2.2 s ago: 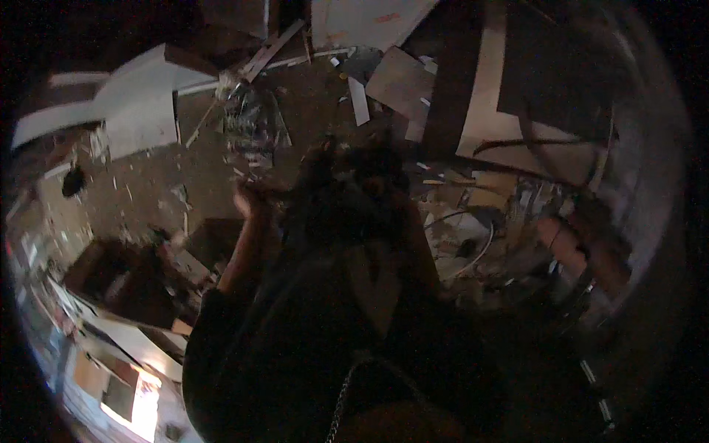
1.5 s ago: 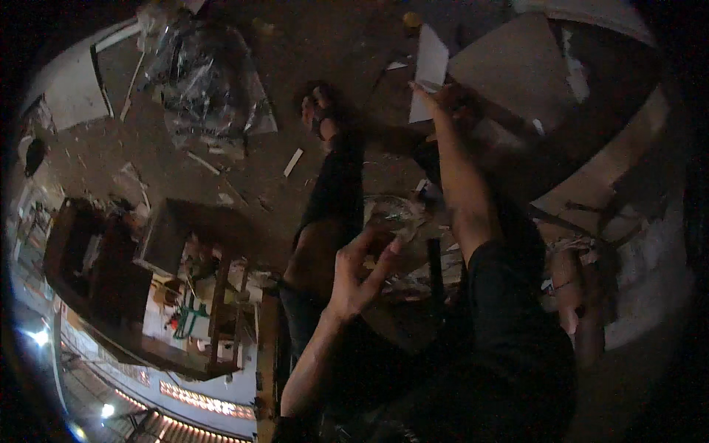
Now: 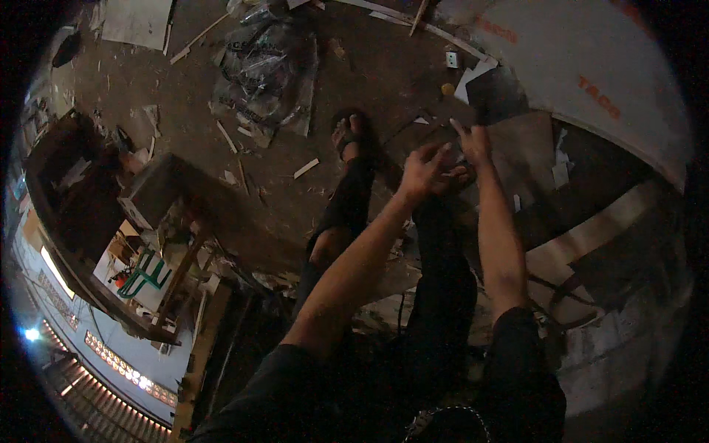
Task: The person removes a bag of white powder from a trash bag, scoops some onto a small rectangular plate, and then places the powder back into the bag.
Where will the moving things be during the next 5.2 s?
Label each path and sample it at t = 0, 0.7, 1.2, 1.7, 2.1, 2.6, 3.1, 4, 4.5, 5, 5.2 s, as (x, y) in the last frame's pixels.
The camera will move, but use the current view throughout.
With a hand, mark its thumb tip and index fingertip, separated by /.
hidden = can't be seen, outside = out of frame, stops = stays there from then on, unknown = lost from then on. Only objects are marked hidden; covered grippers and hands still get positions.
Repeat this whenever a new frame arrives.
small gray rectangular plate: hidden hidden hidden (465, 118) (442, 138) (273, 246) (145, 382) hidden (41, 240) (34, 227) (27, 196)
left hand: (449, 148)/(448, 146) (399, 180)/(400, 180) (394, 191)/(397, 191) (386, 186)/(389, 187) (385, 181)/(390, 180) (252, 266)/(262, 255) (114, 377)/(135, 351) unknown
right hand: (453, 125)/(456, 121) (477, 105)/(484, 116) (451, 123)/(457, 119) (480, 120)/(479, 131) (437, 148)/(439, 154) (309, 249)/(329, 240) (156, 392)/(123, 361) unknown

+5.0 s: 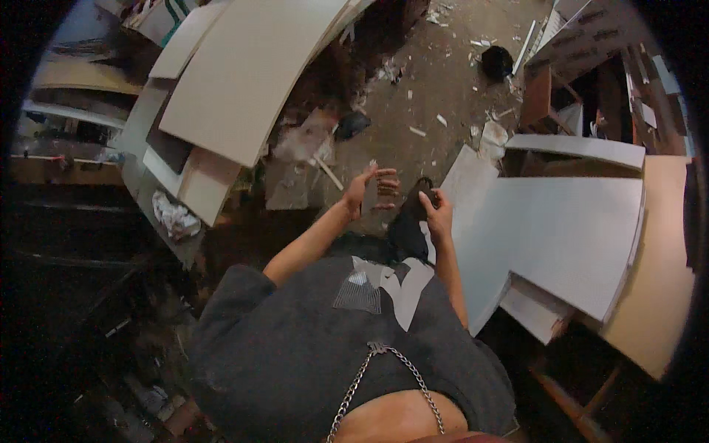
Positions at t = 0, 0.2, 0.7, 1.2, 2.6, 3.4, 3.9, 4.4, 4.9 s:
small gray rectangular plate: (371, 194) (412, 160) (451, 83) outside outside hidden hidden hidden hidden
dark laminate scrap: (427, 199) (460, 167) (502, 82) hidden hidden hidden hidden outside outside
left hand: (374, 159)/(396, 171) (416, 129)/(432, 145) (450, 59)/(463, 74) outside outside outside outside (520, 8)/(523, 12) (508, 52)/(511, 62)
right hand: (421, 191)/(423, 192) (460, 159)/(461, 160) (502, 82)/(505, 77) (506, 107)/(510, 110) (511, 34)/(510, 36) outside outside outside outside

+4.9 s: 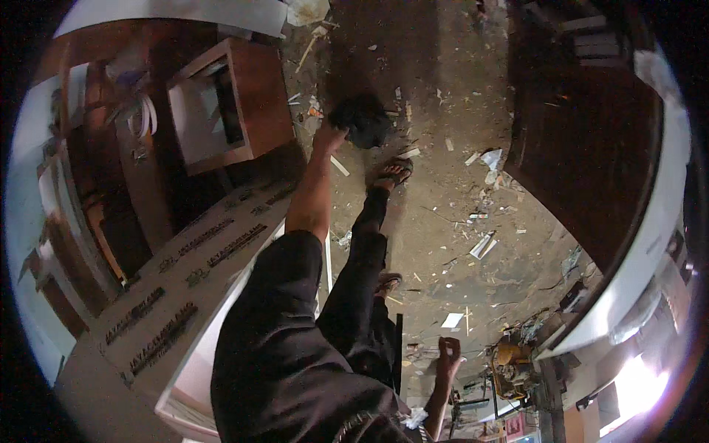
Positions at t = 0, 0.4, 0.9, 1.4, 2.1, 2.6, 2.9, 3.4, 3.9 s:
small gray rectangular plate: hidden hidden hidden hidden hidden hidden (524, 335) (553, 346) (544, 354)
dark laminate scrap: (432, 407) (424, 399) (412, 386) (414, 390) (415, 393) (458, 373) (485, 355) hidden hidden
black plastic trash bag: (361, 120) (367, 115) (368, 150) (423, 280) (523, 306) (527, 336) (533, 332) (533, 332) (528, 318)
left hand: (344, 127)/(328, 118) (381, 150)/(374, 142) (354, 175)/(344, 160) (433, 310)/(427, 294) (512, 331)/(517, 319) (529, 349)/(534, 343) (521, 339)/(523, 332) (549, 348)/(550, 345) (542, 355)/(545, 353)
right hand: (439, 341)/(443, 342) (450, 361)/(452, 362) (430, 375)/(427, 374) (317, 368)/(307, 365) (421, 394)/(417, 391) (466, 369)/(463, 367) (492, 352)/(489, 350) (509, 323)/(506, 322) (528, 319)/(527, 318)

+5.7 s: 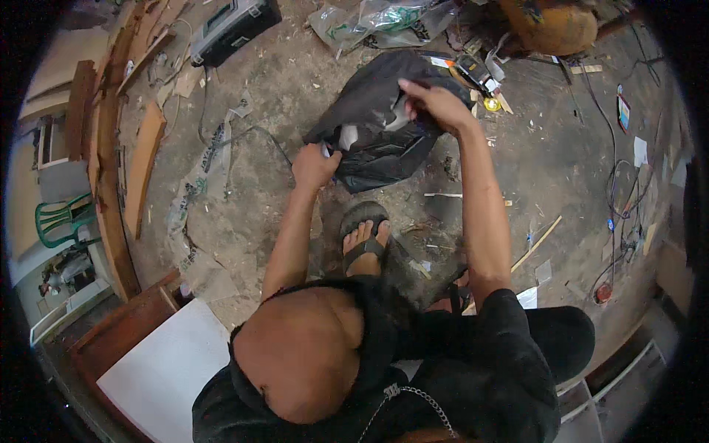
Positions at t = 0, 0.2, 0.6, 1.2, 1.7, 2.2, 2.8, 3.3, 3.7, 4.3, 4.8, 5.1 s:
small gray rectangular plate: (326, 151) (338, 147) (330, 153) (320, 181) (350, 185) (316, 186) (366, 170) (345, 179) (341, 177) (349, 171) (337, 182) (339, 171)
black plastic trash bag: (382, 122) (376, 113) (372, 119) (367, 136) (385, 127) (385, 127) (385, 127) (391, 122) (388, 120) (394, 116) (385, 128) (378, 124)
clear bag of white powder: (363, 131) (363, 131) (363, 131) (360, 157) (381, 173) (377, 154) (401, 148) (384, 152) (381, 152) (391, 148) (363, 158) (367, 124)
left hand: (338, 155)/(323, 145) (345, 154)/(332, 127) (336, 163)/(324, 126) (332, 183)/(324, 142) (370, 186)/(370, 154) (334, 170)/(321, 149) (386, 167)/(381, 140) (367, 185)/(348, 148) (364, 178)/(346, 143) (368, 166)/(364, 139) (356, 187)/(341, 168) (355, 177)/(338, 156)
right hand: (400, 85)/(406, 106) (382, 61)/(403, 77) (383, 79)/(394, 83) (410, 153)/(414, 148) (390, 170)/(394, 168) (414, 132)/(416, 130) (435, 152)/(442, 141) (403, 168)/(414, 145) (405, 165)/(413, 148) (419, 162)/(430, 137) (379, 141)/(382, 131) (383, 81)/(386, 69)

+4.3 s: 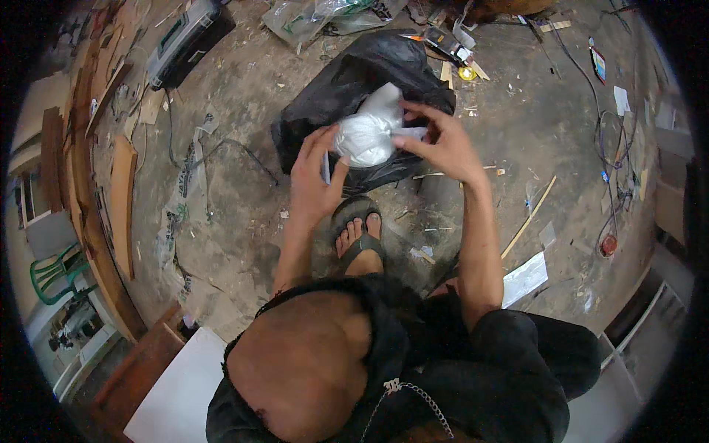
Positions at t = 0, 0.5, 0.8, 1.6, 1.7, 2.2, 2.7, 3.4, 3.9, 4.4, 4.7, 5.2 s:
small gray rectangular plate: (327, 167) (317, 182) (317, 170) (311, 177) (318, 184) (322, 174) (341, 173) (347, 179) (350, 179) (354, 181) (366, 181) (366, 178)
black plastic trash bag: (363, 100) (355, 116) (346, 115) stops
clear bag of white powder: (367, 135) (340, 151) (337, 116) (332, 132) (332, 144) (345, 157) (351, 158) (347, 157) (342, 152) stops
left hand: (346, 157)/(337, 131) (338, 184)/(318, 167) (334, 173)/(313, 154) (339, 171)/(311, 147) (346, 176)/(318, 153) (342, 161)/(338, 138) (359, 171)/(361, 157) (360, 178)/(368, 163) (364, 177)/(368, 168) (367, 174)/(371, 164) (373, 182)/(384, 139) (374, 176)/(375, 156)
right hand: (399, 143)/(405, 115) (352, 130)/(353, 118) (345, 67)/(346, 54) (326, 140)/(337, 144) (338, 127)/(347, 135) (369, 164)/(376, 164) (375, 179)/(383, 176) (380, 187)/(383, 179) (372, 180)/(381, 174) (380, 174)/(387, 172) (382, 178)/(389, 174) (382, 166)/(390, 166)

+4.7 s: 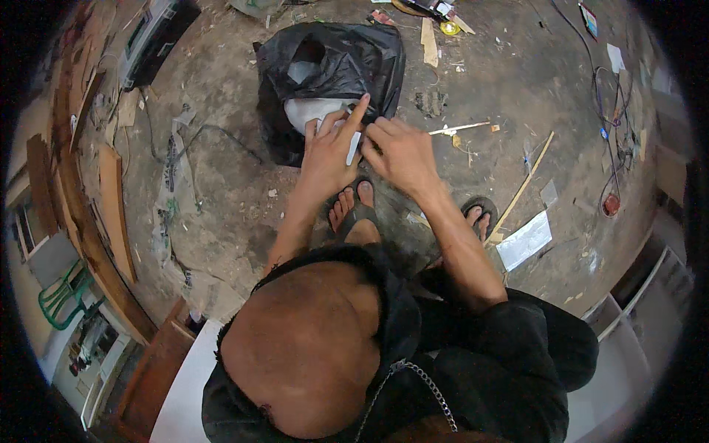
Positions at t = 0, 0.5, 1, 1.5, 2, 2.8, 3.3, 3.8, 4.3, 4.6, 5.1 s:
small gray rectangular plate: (351, 148) (351, 145) (336, 160) (307, 151) (283, 138) hidden hidden hidden (305, 149) (275, 135) (328, 125)
clear bag of white powder: (318, 117) (323, 117) (325, 128) (331, 126) (324, 126) (325, 137) (315, 150) (329, 135) (383, 112) (391, 120) (396, 134)
left hand: (359, 149)/(365, 102) (359, 142)/(357, 121) (350, 148)/(340, 137) (333, 138)/(309, 117) (242, 143)/(269, 113) (294, 130)/(312, 116) (281, 141)/(328, 115) (263, 144)/(289, 109) (282, 134)/(314, 105) (238, 134)/(277, 94) (296, 108)/(337, 77)
right hand: (368, 143)/(374, 138) (366, 131)/(375, 130) (450, 80)/(451, 87) (433, 101)/(444, 91) (361, 148)/(360, 143) (365, 157)/(354, 152) (354, 169)/(339, 166) (404, 179)/(397, 78) (376, 142)/(400, 94) (399, 143)/(402, 92) (398, 158)/(412, 105)

